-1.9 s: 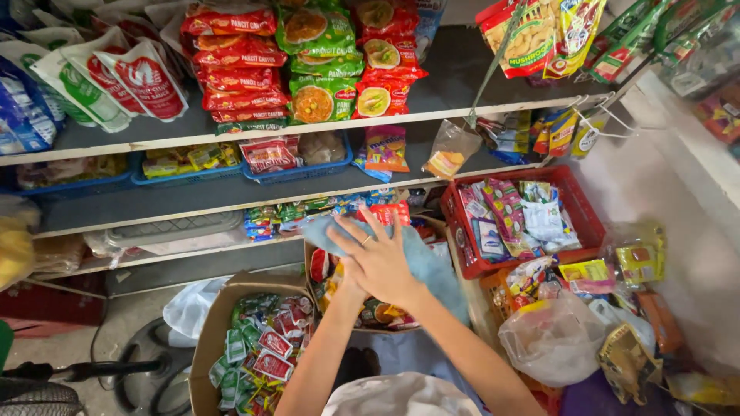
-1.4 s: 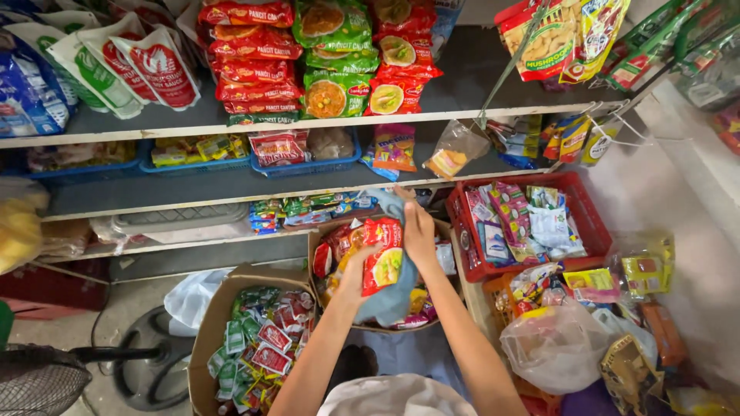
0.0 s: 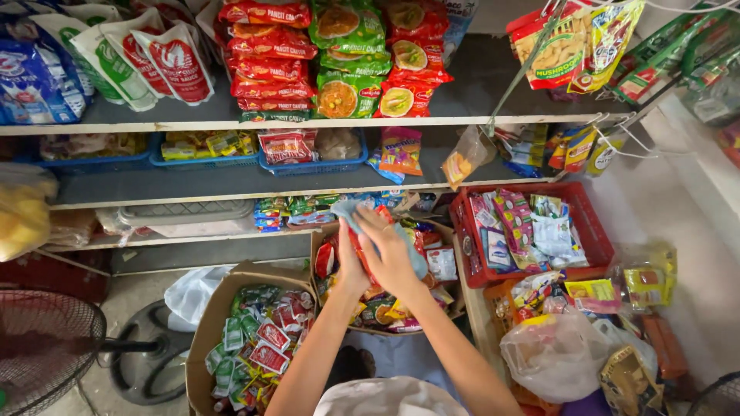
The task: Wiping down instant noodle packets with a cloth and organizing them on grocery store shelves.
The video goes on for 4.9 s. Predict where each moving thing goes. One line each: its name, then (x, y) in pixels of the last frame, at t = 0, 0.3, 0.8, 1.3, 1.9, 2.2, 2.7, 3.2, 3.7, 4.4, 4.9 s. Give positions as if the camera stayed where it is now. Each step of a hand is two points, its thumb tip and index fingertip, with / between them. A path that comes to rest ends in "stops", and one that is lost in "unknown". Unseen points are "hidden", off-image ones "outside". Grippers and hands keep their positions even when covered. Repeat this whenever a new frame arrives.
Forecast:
blue-grey cloth: (399, 240) (354, 249) (388, 281) (389, 222) (392, 252) (427, 253) (405, 280) (420, 265) (349, 253) (442, 260) (389, 291)
red instant noodle packet: (370, 245) (365, 233) (374, 250) (375, 229) (374, 239) (380, 242) (380, 268) (360, 256) (364, 230) (371, 242) (386, 217)
left hand: (340, 221)/(367, 211) (326, 216)/(368, 208) (382, 237)/(394, 232) (373, 214)/(387, 206) (380, 230)/(391, 224) (384, 252)/(387, 232) (390, 294)/(387, 247) (330, 241)/(355, 229) (334, 236)/(356, 221) (354, 224)/(366, 215) (384, 239)/(379, 226)
right hand: (363, 234)/(358, 213) (362, 274)/(347, 256) (388, 224)/(381, 205) (405, 233)/(402, 214) (393, 237)/(393, 206) (465, 218)/(454, 202) (404, 232)/(396, 240) (457, 219)/(438, 226) (364, 264)/(355, 240) (377, 269)/(389, 229) (409, 229)/(410, 226)

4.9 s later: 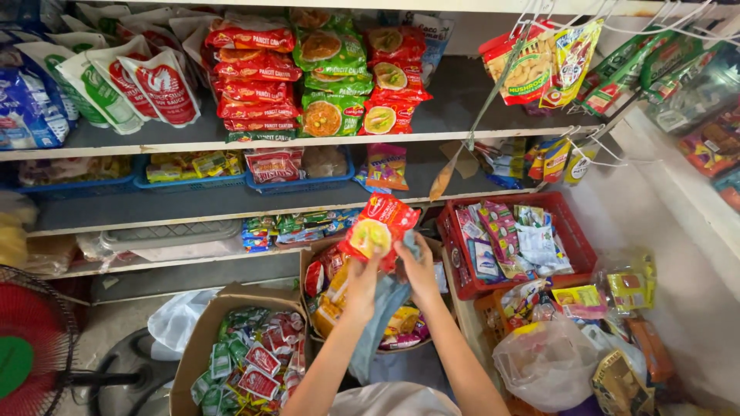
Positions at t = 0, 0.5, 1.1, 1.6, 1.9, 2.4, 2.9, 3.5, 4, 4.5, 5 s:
blue-grey cloth: (384, 303) (434, 248) (411, 159) (415, 171) (410, 166) (416, 218) (402, 315) (401, 331) (407, 323) (437, 299) (376, 253)
red instant noodle packet: (378, 231) (397, 191) (408, 60) (400, 45) (396, 45) hidden hidden hidden (393, 67) stops
red instant noodle packet: hidden (398, 246) (398, 246) (398, 246) (398, 246) (398, 246) (398, 246) (398, 246) (407, 264) (373, 280) (382, 244)
left hand: (377, 251)/(373, 238) (382, 205)/(374, 200) (390, 76)/(378, 58) (390, 75)/(387, 52) (386, 79)/(380, 55) (400, 221)/(398, 206) (387, 294)/(384, 290) (380, 299)/(380, 299) (381, 294)/(380, 295) (359, 281)/(368, 271) (348, 244)/(375, 232)
right hand: (401, 241)/(402, 238) (424, 205)/(434, 194) (423, 85)/(442, 67) (420, 78)/(433, 64) (417, 80)/(434, 61) (421, 182)/(420, 184) (418, 299)/(418, 311) (401, 276)/(407, 271) (420, 279)/(421, 280) (429, 284)/(442, 270) (377, 256)/(374, 237)

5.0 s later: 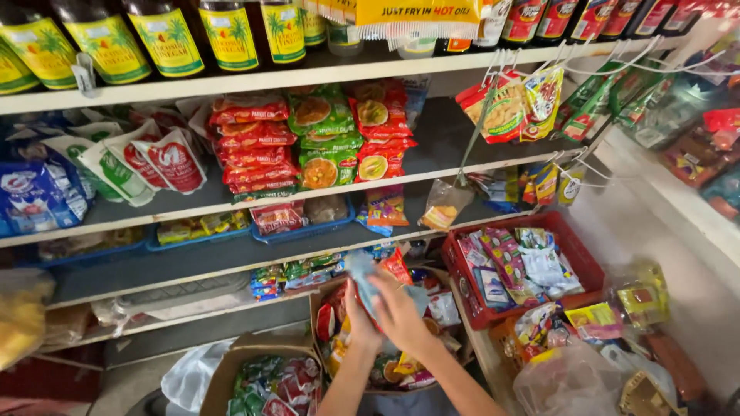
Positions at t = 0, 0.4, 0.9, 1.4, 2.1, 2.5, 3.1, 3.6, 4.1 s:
blue-grey cloth: (376, 289) (402, 309) (428, 281) (370, 284) (381, 291) (381, 356) (409, 272) (327, 317) (376, 310)
red instant noodle packet: (382, 280) (373, 298) (386, 289) (404, 277) (375, 314) (376, 317) (364, 308) (333, 292) (350, 309)
left hand: (349, 284)/(375, 269) (352, 279)/(380, 265) (349, 273)/(388, 267) (370, 288)/(388, 273) (345, 290)/(372, 277) (346, 295)/(348, 289) (336, 299)/(356, 285) (300, 304)/(326, 281) (325, 294)/(343, 281)
right hand: (377, 292)/(372, 273) (385, 290)/(372, 264) (450, 260)/(450, 251) (375, 300)/(369, 273) (396, 308)/(399, 287) (383, 313)/(392, 287) (431, 257)/(419, 268) (324, 341)/(310, 316) (371, 277)/(368, 258)

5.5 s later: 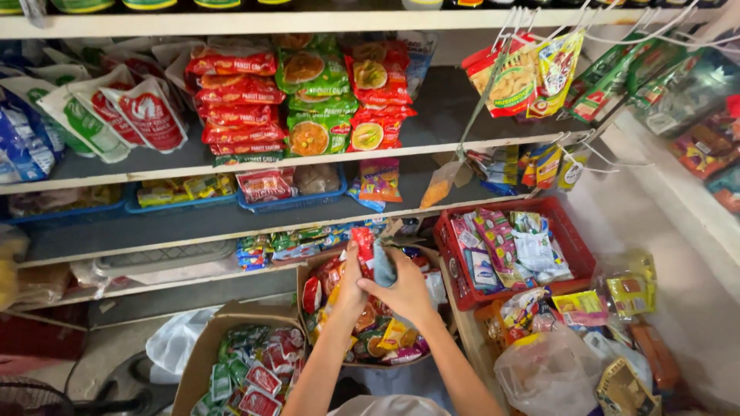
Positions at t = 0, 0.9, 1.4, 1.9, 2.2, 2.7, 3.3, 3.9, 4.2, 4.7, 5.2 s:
blue-grey cloth: (384, 266) (443, 220) (432, 215) (429, 194) (430, 205) (416, 303) (395, 349) (401, 359) (405, 346) (412, 311) (354, 269)
red instant noodle packet: (363, 250) (426, 154) (436, 134) (425, 129) (427, 135) stops
red instant noodle packet: hidden hidden hidden hidden hidden hidden (402, 297) (403, 296) (402, 288) (389, 267) (382, 243)
left hand: (351, 242)/(368, 235) (417, 163)/(408, 156) (427, 140)/(413, 134) (428, 152)/(422, 137) (425, 166)/(420, 157) (392, 257)/(394, 260) (387, 304)/(381, 312) (379, 310)/(382, 316) (376, 313)/(383, 312) (366, 258)/(392, 251) (357, 246)/(378, 238)
right hand: (361, 283)/(381, 249) (450, 172)/(462, 168) (436, 161)/(451, 143) (427, 154)/(435, 136) (432, 164)/(443, 147) (436, 258)/(428, 260) (390, 308)/(394, 301) (394, 297)/(404, 295) (393, 298)/(400, 291) (405, 287)/(407, 278) (369, 281)/(357, 256)

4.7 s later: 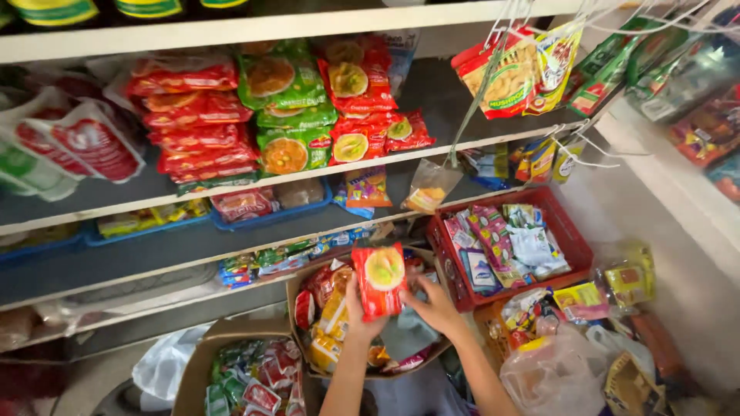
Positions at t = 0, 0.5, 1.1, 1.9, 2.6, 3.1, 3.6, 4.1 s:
blue-grey cloth: (409, 326) (341, 297) (392, 343) (395, 344) (442, 325) (368, 351) (347, 326) (363, 340)
red instant noodle packet: (380, 281) (371, 259) (369, 296) (370, 319) (359, 312) (359, 340) (361, 311) (356, 322)
left hand: (355, 272)/(384, 261) (343, 263)/(366, 251) (355, 280)/(373, 273) (342, 294)/(369, 287) (341, 297)/(353, 290) (333, 301)/(360, 283) (325, 300)/(359, 278) (335, 291)/(365, 281)
right hand: (400, 301)/(402, 289) (359, 308)/(343, 281) (407, 264)/(410, 233) (418, 264)/(413, 250) (483, 284)/(458, 268) (366, 304)/(378, 265) (358, 312)/(352, 279) (369, 312)/(375, 275)

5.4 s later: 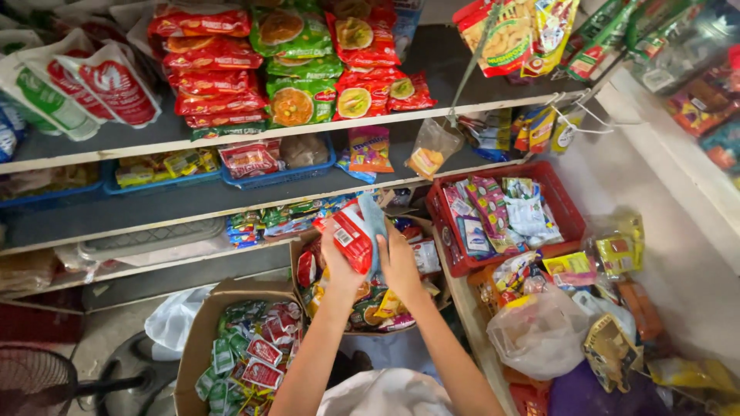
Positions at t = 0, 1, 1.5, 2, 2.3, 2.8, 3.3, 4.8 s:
blue-grey cloth: (372, 225) (362, 246) (380, 278) (421, 271) (411, 254) (422, 154) (422, 157) (407, 290)
red instant noodle packet: (350, 237) (365, 241) (369, 240) (381, 242) (406, 164) (428, 103) (419, 95) (413, 102)
left hand: (329, 219)/(353, 208) (346, 227)/(368, 218) (367, 232)/(372, 221) (380, 217)/(384, 220) (390, 176)/(386, 173) (417, 118)/(416, 120) (401, 114)/(400, 117) (341, 255)/(348, 260)
right hand: (381, 234)/(382, 215) (363, 236)/(359, 212) (387, 226)/(383, 201) (411, 225)/(405, 225) (432, 165)/(421, 174) (448, 101)/(457, 106) (433, 93)/(457, 95) (409, 263)/(401, 261)

